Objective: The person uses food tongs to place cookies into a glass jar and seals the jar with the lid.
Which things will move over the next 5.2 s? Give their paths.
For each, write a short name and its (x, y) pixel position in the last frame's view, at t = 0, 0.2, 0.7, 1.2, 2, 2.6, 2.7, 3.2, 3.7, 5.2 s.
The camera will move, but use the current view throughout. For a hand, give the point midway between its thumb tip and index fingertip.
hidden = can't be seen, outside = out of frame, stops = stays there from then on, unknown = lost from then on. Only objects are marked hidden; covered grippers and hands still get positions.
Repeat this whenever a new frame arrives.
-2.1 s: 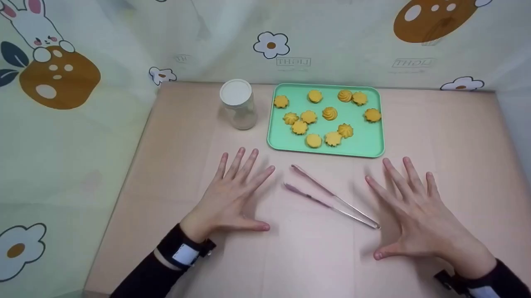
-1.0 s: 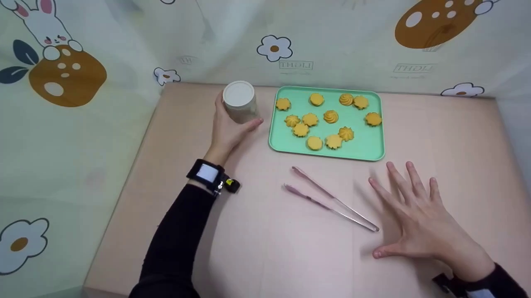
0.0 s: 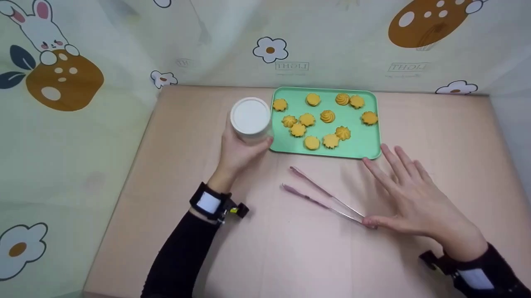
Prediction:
clear glass jar: (252, 132) (273, 148) (302, 165) (305, 171) (307, 175) (307, 181) (306, 184) (309, 180) (307, 175) (314, 177)
white jar lid: (251, 116) (274, 134) (315, 159) (320, 165) (325, 167) (324, 175) (324, 179) (325, 174) (323, 167) (400, 132)
left hand: (256, 124) (278, 142) (308, 166) (311, 171) (315, 180) (313, 181) (315, 183) (315, 182) (312, 173) (315, 179)
right hand: (360, 193) (350, 178) (321, 164) (311, 164) (312, 164) (306, 177) (307, 185) (314, 171) (313, 163) (391, 133)

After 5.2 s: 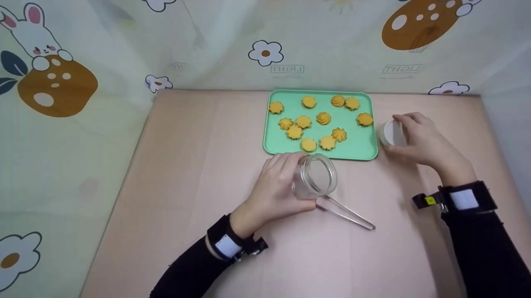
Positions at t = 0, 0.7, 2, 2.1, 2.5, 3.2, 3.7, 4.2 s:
clear glass jar: (312, 179) (310, 175) (301, 164) (301, 164) (300, 164) (296, 160) (301, 169) (305, 174)
pink-tipped metal tongs: (332, 205) (332, 205) (311, 198) (311, 198) (311, 197) (339, 176) (371, 150) (375, 140)
left hand: (313, 181) (311, 178) (299, 166) (298, 166) (299, 165) (297, 163) (305, 173) (310, 177)
right hand: (386, 134) (391, 133) (303, 192) (304, 192) (305, 192) (331, 169) (362, 144) (368, 136)

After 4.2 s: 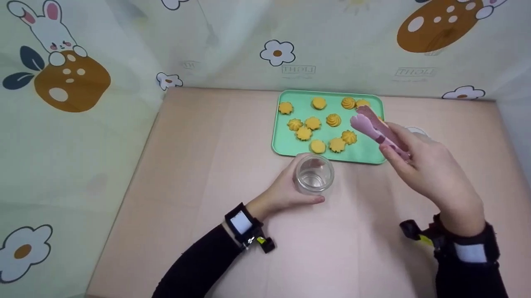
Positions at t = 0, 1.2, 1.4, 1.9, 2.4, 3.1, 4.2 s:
pink-tipped metal tongs: (394, 144) (377, 137) (388, 135) (406, 135) (407, 136) (398, 138) (391, 136)
right hand: (380, 139) (364, 135) (374, 133) (394, 132) (396, 134) (391, 138) (386, 136)

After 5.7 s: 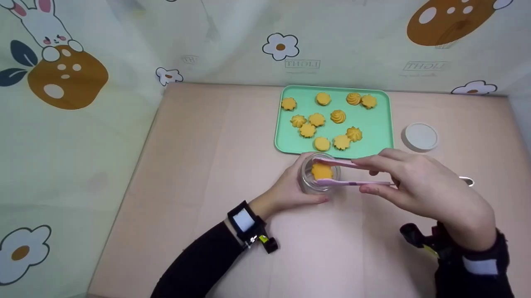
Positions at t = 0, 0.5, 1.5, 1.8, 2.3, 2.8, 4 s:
pink-tipped metal tongs: (380, 175) (379, 174) (391, 136) (394, 139) (395, 140) (397, 141) (384, 137)
yellow scalloped cookie: (321, 171) (321, 168) (316, 184) stops
right hand: (354, 180) (353, 178) (378, 135) (380, 139) (381, 141) (381, 142) (366, 136)

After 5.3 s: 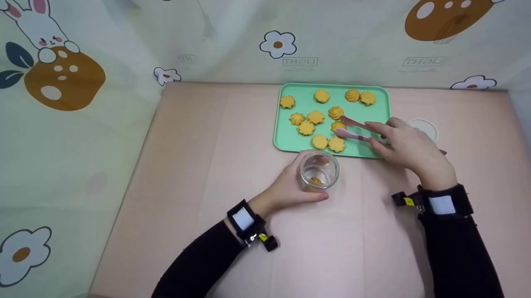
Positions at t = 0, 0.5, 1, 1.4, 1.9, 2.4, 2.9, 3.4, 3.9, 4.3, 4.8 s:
pink-tipped metal tongs: (379, 136) (385, 135) (389, 133) (392, 132) (389, 151) (383, 166) (386, 153) (400, 119) (402, 105) (398, 108) (395, 110)
yellow ridged star cookie: (339, 127) (343, 127) (348, 126) (349, 124) (324, 150) (316, 167) (311, 175) stops
right hand: (364, 136) (370, 135) (375, 134) (378, 134) (373, 155) (358, 169) (377, 156) (397, 119) (400, 107) (391, 105) (390, 106)

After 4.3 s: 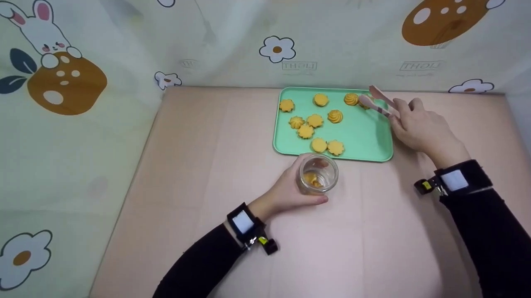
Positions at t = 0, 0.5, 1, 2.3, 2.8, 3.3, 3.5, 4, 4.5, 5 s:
pink-tipped metal tongs: (397, 111) (393, 113) (393, 115) (382, 177) (377, 174) (381, 140) (381, 130) (369, 132) (364, 134) (366, 136)
yellow scalloped cookie: (366, 103) (369, 99) (366, 101) (324, 171) (314, 176) stops
right hand: (390, 109) (388, 110) (386, 115) (366, 180) (363, 176) (367, 142) (366, 129) (357, 128) (356, 130) (359, 132)

